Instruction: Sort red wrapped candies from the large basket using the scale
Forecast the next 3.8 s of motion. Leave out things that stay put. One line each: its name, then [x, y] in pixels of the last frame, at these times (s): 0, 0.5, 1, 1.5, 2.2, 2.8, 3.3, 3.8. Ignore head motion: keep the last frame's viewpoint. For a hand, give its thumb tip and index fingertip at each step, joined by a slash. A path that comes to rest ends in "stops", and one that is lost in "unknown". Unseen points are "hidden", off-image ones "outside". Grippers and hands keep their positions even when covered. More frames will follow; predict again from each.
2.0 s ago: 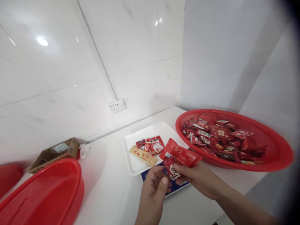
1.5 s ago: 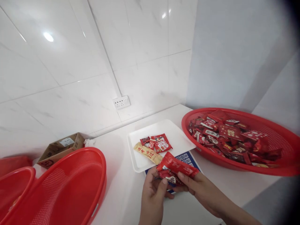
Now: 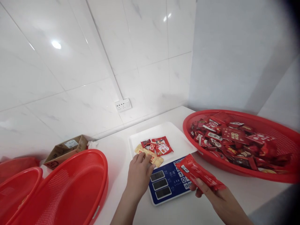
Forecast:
large red packet with gold print: [198, 174] [205, 183] outside outside [196, 218] [195, 224] [195, 223] [192, 222]
small red and white candy: [153, 146] [153, 146] [153, 146] [153, 146] [154, 141] [151, 133] hidden hidden
left hand: [151, 163]/[152, 156] [150, 163]/[151, 158] outside/[177, 222] outside [153, 144]/[153, 143] [153, 135]/[151, 135] [188, 118]/[176, 110] [133, 145]/[134, 142]
right hand: [194, 176]/[190, 182] [200, 184]/[197, 190] outside outside outside outside outside outside

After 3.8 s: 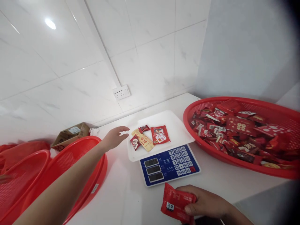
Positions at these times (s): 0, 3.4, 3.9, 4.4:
square red packet with white print: [160, 135] [164, 133] [156, 138] [89, 159]
small dark red candy: [144, 129] hidden [151, 127] [82, 149]
left hand: [128, 134]/[130, 130] [171, 139]/[164, 126] [160, 131]/[154, 126] [88, 147]/[86, 145]

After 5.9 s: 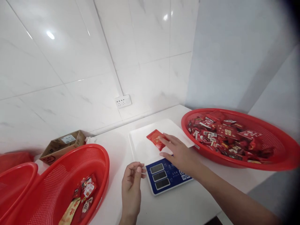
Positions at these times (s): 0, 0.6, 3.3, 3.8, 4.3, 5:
maroon candy with white picture: hidden hidden hidden [195, 144] [167, 161] [172, 143]
maroon candy with white picture: hidden hidden hidden [193, 155] [146, 153] [164, 180]
red candy with dark center: hidden hidden hidden hidden [155, 171] [167, 209]
left hand: [139, 166]/[139, 164] [132, 174]/[134, 171] unknown
right hand: [163, 151]/[159, 139] [201, 183]/[202, 185] [226, 136]/[223, 136] [188, 146]/[188, 145] [168, 163]/[163, 149] [174, 164]/[166, 157]

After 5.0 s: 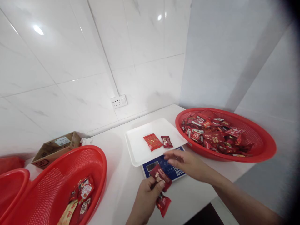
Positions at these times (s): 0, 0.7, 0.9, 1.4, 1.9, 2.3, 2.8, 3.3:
maroon candy with white picture: [160, 177] [174, 182] [168, 159] [139, 146] stops
red candy with dark center: [163, 204] outside outside [165, 199] [169, 199] [168, 199] [142, 152] [142, 151]
left hand: [165, 180]/[168, 185] [172, 198]/[174, 207] [171, 201]/[173, 208] [169, 207]/[166, 188] [167, 198]/[162, 189] [165, 196]/[163, 199] [139, 156]/[137, 148] [138, 189]/[136, 201]
right hand: [168, 161]/[162, 155] [171, 174]/[177, 178] [170, 151]/[173, 156] [167, 192]/[159, 186] [168, 200]/[171, 206] [169, 197]/[172, 200] [175, 193]/[170, 189] [180, 180]/[183, 189]

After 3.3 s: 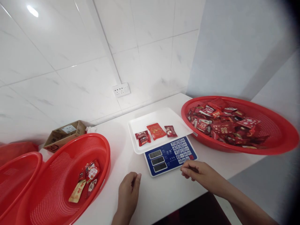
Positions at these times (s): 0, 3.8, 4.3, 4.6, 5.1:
small orange-red candy: hidden [206, 116] [167, 128] [166, 133] [161, 140]
right hand: [182, 168]/[184, 176] [203, 117]/[205, 118] [168, 122]/[173, 128] [163, 130]/[163, 134] [179, 146]/[175, 145]

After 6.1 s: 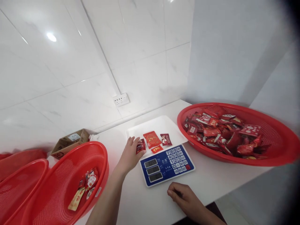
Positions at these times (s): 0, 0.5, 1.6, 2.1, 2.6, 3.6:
large red packet with gold print: [152, 139] [152, 139] [150, 143] [155, 160] [153, 159] [149, 152]
small orange-red candy: [157, 149] [157, 149] [157, 149] [159, 146] [157, 145] [151, 138]
left hand: [143, 150]/[140, 139] [140, 144]/[141, 137] [154, 138]/[153, 133] [163, 158]/[164, 147] [159, 155]/[159, 146] [155, 146]/[153, 144]

